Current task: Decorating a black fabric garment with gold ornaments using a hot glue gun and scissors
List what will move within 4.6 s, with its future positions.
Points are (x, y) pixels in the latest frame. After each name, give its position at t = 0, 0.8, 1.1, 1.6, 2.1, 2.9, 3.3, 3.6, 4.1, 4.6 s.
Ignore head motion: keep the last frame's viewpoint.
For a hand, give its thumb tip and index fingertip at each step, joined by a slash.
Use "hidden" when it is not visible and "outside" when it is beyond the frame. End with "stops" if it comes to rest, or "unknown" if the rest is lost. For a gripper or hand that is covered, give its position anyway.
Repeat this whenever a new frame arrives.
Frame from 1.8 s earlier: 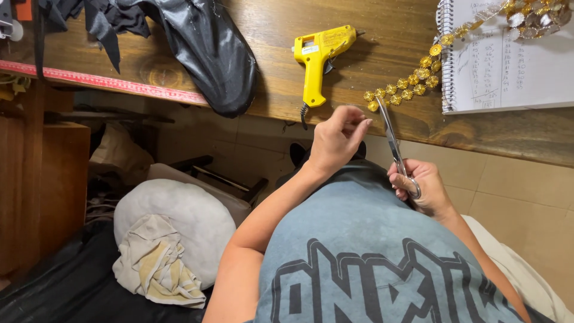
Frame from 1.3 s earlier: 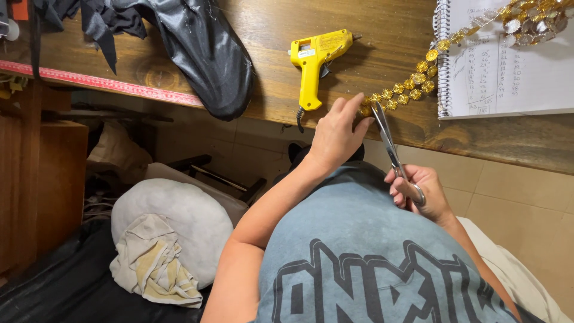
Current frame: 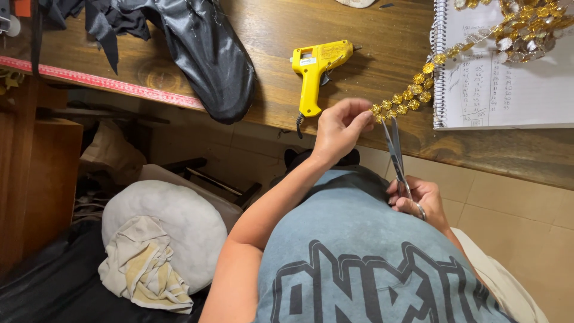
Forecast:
metal scissors: (397, 164) (392, 159) (392, 159) (414, 167) (400, 158) (397, 150) (399, 147) (399, 146) (399, 148) (423, 171)
left hand: (375, 113)/(373, 108) (371, 118)/(370, 113) (363, 118)/(361, 111) (369, 115)/(372, 111) (376, 116)/(375, 112) (373, 115)/(371, 118) (373, 120)/(372, 118) (372, 120)/(369, 119) (371, 120)/(371, 120) (357, 117)/(362, 116)
right hand: (393, 201)/(392, 191) (385, 188)/(384, 179) (386, 187)/(385, 179) (413, 196)/(409, 194) (396, 183)/(395, 182) (393, 174)/(395, 178) (396, 169)/(398, 172) (395, 169)/(398, 171) (388, 174)/(395, 172) (428, 202)/(422, 202)

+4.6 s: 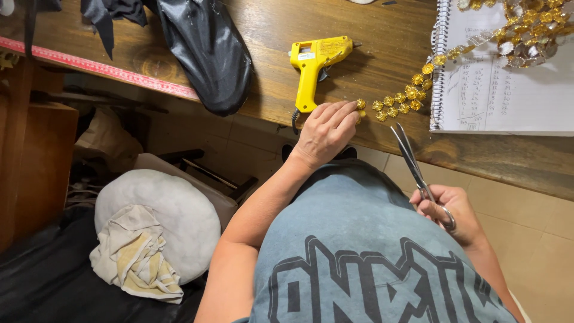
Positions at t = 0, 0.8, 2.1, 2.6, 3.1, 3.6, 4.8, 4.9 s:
metal scissors: (416, 173) (406, 158) (389, 159) (387, 155) (390, 150) (394, 146) (406, 135) (427, 157)
left hand: (352, 116)/(357, 115) (377, 125)/(379, 118) (366, 109)/(358, 81) (375, 108)/(361, 89) (380, 111)/(365, 92) (385, 117)/(376, 97) (379, 116)/(376, 99) (374, 113)/(374, 107)
right hand: (419, 204)/(413, 204) (402, 183)/(401, 181) (389, 193)/(384, 185) (385, 181)/(378, 176) (382, 172)/(377, 171) (388, 170)/(378, 165) (386, 164)/(388, 155) (403, 156)/(412, 139)

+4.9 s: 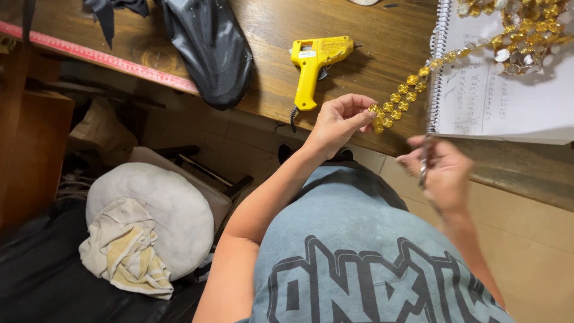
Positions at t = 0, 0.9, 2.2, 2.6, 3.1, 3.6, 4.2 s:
metal scissors: (425, 157) hidden hidden (423, 54) (458, 80) (465, 118) (439, 146)
strand of gold ornament trim: (413, 86) (408, 103) (408, 103) (408, 103) (414, 82) (421, 76) (424, 76)
small round gold ornament: hidden (231, 102) (197, 94) (274, 102) hidden hidden hidden
small round gold ornament: hidden (244, 97) (232, 95) hidden hidden hidden hidden
left hand: (374, 113)/(375, 107) (225, 105)/(226, 103) (205, 100)/(195, 83) (268, 112)/(271, 109) (375, 111)/(382, 107) (400, 100)/(407, 94) (404, 96)/(413, 89)
right hand: (401, 157)/(410, 141) (236, 98)/(235, 81) (230, 91)/(228, 80) (305, 86)/(305, 81) (460, 126)/(475, 105) (470, 160)/(483, 147) (425, 198)/(420, 170)

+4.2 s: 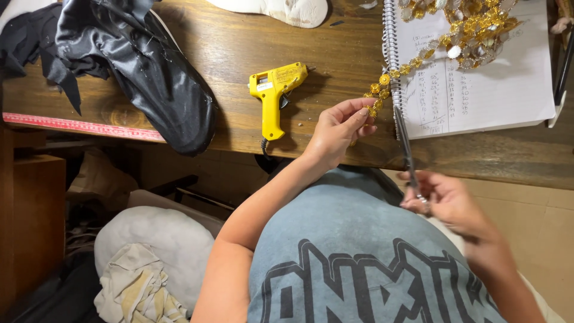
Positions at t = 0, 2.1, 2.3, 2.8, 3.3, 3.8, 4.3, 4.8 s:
yellow hot glue gun: (274, 86) (274, 86) (274, 86) (270, 88) (222, 167) (219, 148) stops
strand of gold ornament trim: (386, 83) (350, 121) stops
small round gold ornament: hidden (191, 134) (182, 137) (188, 138) (160, 162) (165, 158) (170, 145) (174, 143)
left hand: (366, 111)/(374, 102) (173, 141)/(156, 135) (163, 146)/(150, 139) (178, 159)/(160, 136) (130, 168)/(126, 169) (129, 169)/(135, 165) (135, 161)/(137, 154) (139, 154)/(146, 151)
right hand: (408, 207)/(400, 178) (393, 113)/(403, 99) (310, 120)/(322, 105) (265, 117)/(286, 97) (220, 185)/(223, 177) (216, 165)/(224, 172) (211, 168)/(215, 162) (213, 169)/(218, 168)

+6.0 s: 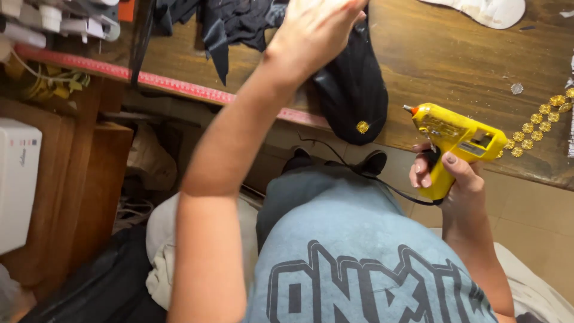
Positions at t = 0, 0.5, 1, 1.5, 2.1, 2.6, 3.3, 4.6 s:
yellow hot glue gun: (457, 138) (455, 65) (408, 36) (404, 31) (404, 35) (429, 53) (432, 60) (432, 60)
shiny black fabric garment: (348, 72) (341, 55) (339, 58) (340, 57) (339, 58) stops
small round gold ornament: (517, 89) (517, 89) (517, 89) (517, 89) (517, 89) (517, 89) (511, 90) (341, 23)
left hand: (357, 12)/outside outside outside (343, 6)/outside (346, 7)/outside (345, 6)/outside outside (345, 4)/outside
right hand: (447, 157)/(418, 148) (435, 95)/(420, 88) (392, 62)/(386, 53) (389, 61)/(386, 63) (388, 65)/(386, 70) (419, 79)/(411, 104) (506, 92)/(519, 84) (347, 21)/(353, 16)

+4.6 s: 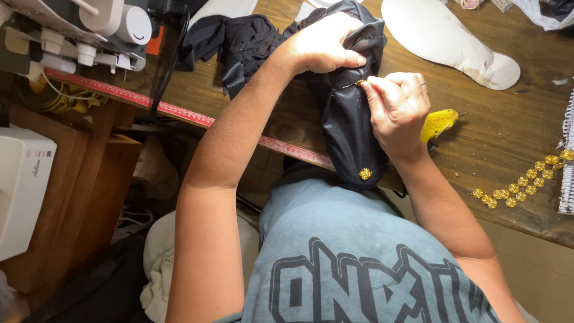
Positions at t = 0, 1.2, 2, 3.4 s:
left hand: (363, 61)/(349, 50) (357, 80)/(358, 45) (368, 66)/(348, 51) (361, 83)/(359, 41)
right hand: (365, 82)/(372, 79) (380, 80)/(388, 78) (395, 89)/(393, 95) (409, 162)/(397, 166)

